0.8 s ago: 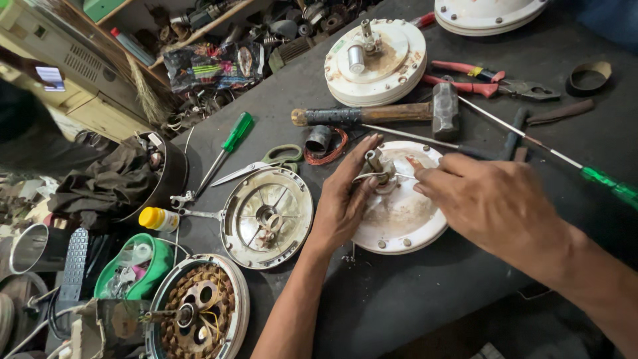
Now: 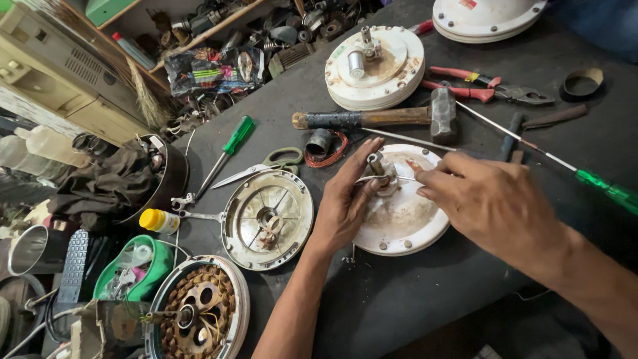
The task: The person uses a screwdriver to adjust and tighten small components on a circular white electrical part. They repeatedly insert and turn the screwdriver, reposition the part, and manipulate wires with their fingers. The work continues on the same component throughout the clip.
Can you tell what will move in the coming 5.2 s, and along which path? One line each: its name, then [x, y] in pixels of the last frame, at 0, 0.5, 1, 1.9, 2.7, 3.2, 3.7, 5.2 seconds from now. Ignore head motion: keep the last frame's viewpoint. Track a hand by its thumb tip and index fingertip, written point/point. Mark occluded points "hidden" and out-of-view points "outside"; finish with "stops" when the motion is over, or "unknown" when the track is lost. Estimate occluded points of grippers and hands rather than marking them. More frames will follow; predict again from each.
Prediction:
small yellow-handled screwdriver: [419, 182] [421, 182] [412, 187] [419, 185] [419, 191] [435, 199] [410, 198] [429, 199]
right hand: [424, 195]/[419, 175] [424, 193]/[417, 172] [433, 187]/[410, 169] [425, 191]/[414, 172] [421, 182]/[412, 175] [416, 183]/[409, 167] [420, 191]/[406, 172] [425, 193]/[416, 173]

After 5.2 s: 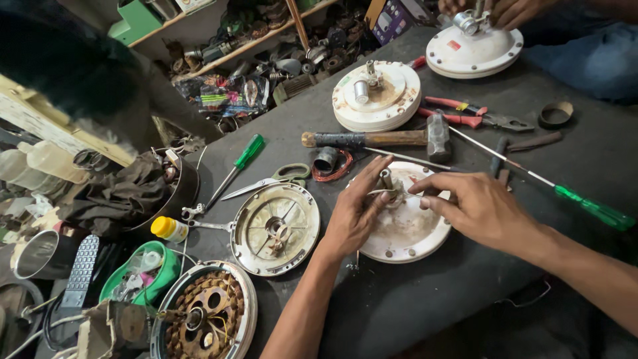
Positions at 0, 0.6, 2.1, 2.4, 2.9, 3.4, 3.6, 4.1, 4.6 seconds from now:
round white fan motor with capacitor: [402, 213] [398, 212] [393, 220] [396, 216] [414, 254] [444, 307] [445, 293] [463, 240] [447, 294]
small yellow-handled screwdriver: [431, 197] [483, 182] [449, 215] stops
left hand: [391, 193]/[389, 157] [381, 194]/[391, 161] [371, 211]/[357, 143] [352, 185]/[344, 141] [321, 186]/[344, 146] [324, 184]/[362, 155] [332, 193]/[382, 159] [379, 248]/[372, 180] [334, 176]/[360, 160]
right hand: [424, 202]/[415, 185] [479, 189]/[477, 167] [400, 185]/[391, 165] [390, 192]/[380, 175] [414, 233]/[406, 215] [460, 282]/[449, 262] [460, 254]/[449, 235] [495, 186]/[482, 177] [475, 259]/[459, 242]

